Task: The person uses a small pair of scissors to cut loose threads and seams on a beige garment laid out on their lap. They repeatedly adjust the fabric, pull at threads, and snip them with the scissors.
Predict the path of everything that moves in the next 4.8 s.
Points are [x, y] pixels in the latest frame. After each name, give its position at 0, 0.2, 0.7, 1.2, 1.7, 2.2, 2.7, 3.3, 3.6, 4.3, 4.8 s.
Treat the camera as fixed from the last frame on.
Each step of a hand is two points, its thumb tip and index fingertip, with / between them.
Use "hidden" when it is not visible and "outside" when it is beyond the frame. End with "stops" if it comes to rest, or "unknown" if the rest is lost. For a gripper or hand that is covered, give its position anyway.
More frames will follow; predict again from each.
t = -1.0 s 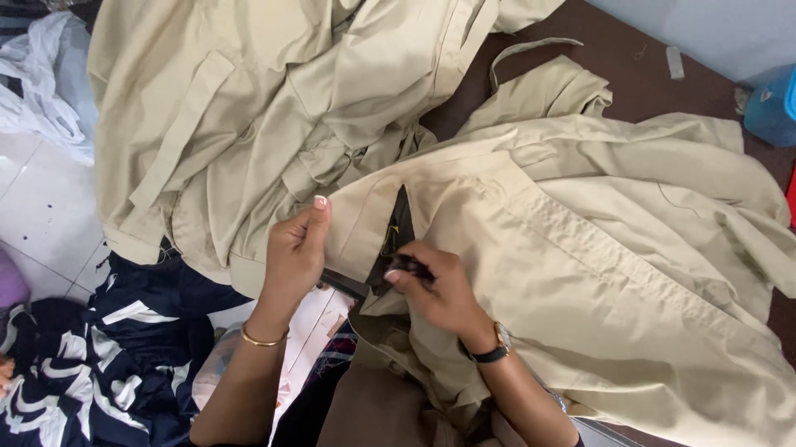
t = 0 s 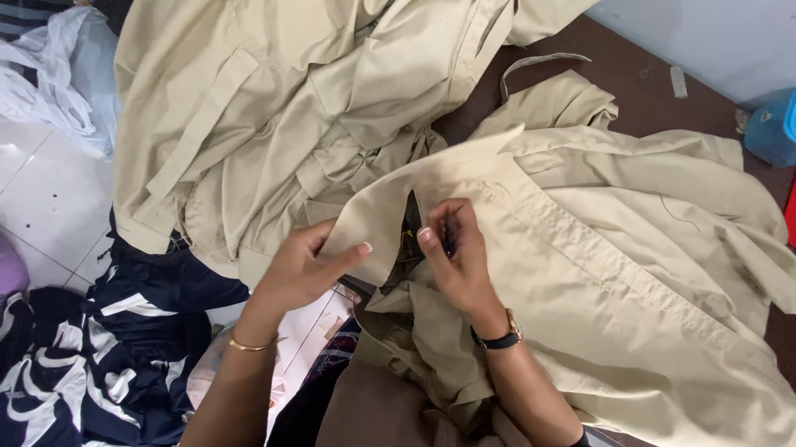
beige collared jacket: [582, 276] [579, 272] [579, 269] [580, 269] [577, 268] [579, 264] [590, 268] [593, 265] [598, 264] stops
small black thread snips: [448, 238] [428, 234] [424, 239] [429, 242] [430, 241] [419, 258] [534, 208] [527, 215] [528, 214] [545, 210] [549, 200]
left hand: [365, 243]/[375, 235] [375, 242]/[386, 237] [374, 249]/[389, 242] [370, 242]/[386, 245] [238, 228]/[261, 225] [367, 217]/[336, 165] [485, 194]/[498, 179] [480, 184]/[478, 191] [487, 172]/[485, 181] [428, 327]/[426, 336] [500, 177]/[493, 154]
right hand: [429, 224]/[430, 217] [419, 235]/[416, 222] [409, 243]/[417, 227] [408, 240]/[414, 234] [411, 236]/[413, 229] [392, 267]/[403, 231] [511, 200]/[516, 184] [511, 206]/[517, 193] [511, 207]/[522, 191] [529, 198]/[528, 198] [541, 196]/[538, 188]

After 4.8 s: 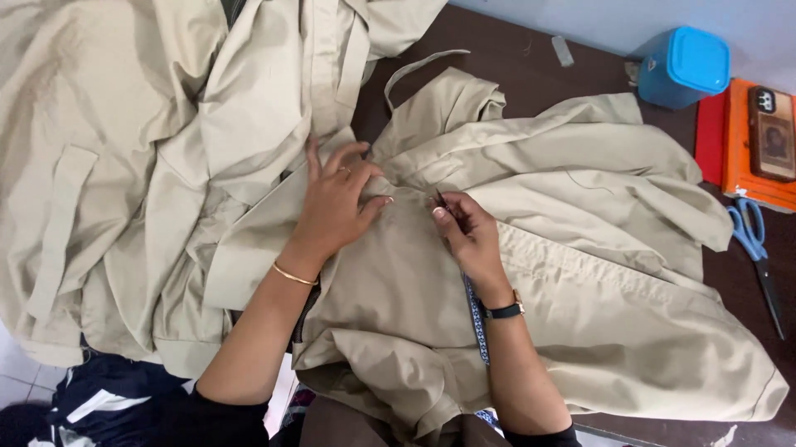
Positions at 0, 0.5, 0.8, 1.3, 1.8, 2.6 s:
small black thread snips: [446, 209] [402, 210] [405, 209] [537, 255] [663, 333] hidden
left hand: [393, 198]/[379, 176] [388, 210]/[388, 180] [390, 213]/[392, 182] [385, 200]/[374, 198] [385, 231]/[375, 167] [380, 227]/[367, 171]
right hand: [438, 207]/[434, 199] [391, 216]/[403, 205] [398, 211]/[404, 207] [512, 244]/[514, 229] [628, 316]/[641, 294] outside

